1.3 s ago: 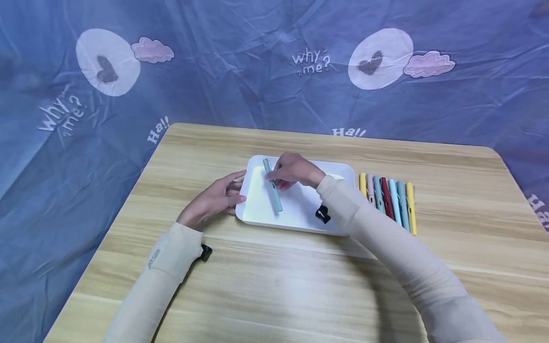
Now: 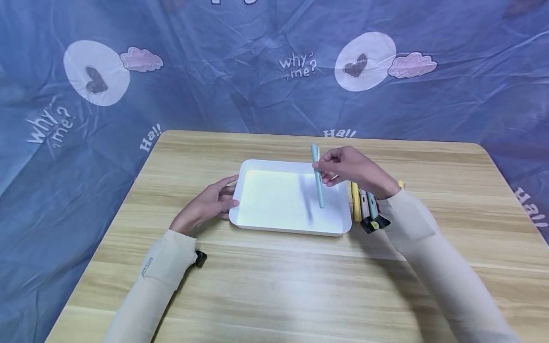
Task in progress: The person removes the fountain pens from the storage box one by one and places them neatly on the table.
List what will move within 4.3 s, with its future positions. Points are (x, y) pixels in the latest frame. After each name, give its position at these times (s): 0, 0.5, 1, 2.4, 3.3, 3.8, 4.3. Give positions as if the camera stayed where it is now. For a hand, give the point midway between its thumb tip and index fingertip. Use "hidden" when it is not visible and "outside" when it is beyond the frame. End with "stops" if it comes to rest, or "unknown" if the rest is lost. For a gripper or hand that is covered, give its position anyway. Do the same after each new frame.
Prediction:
pale teal fountain pen: (318, 175) (354, 177) (379, 182) (415, 197) (415, 206) stops
right hand: (323, 169) (360, 169) (386, 174) (422, 192) (422, 202) stops

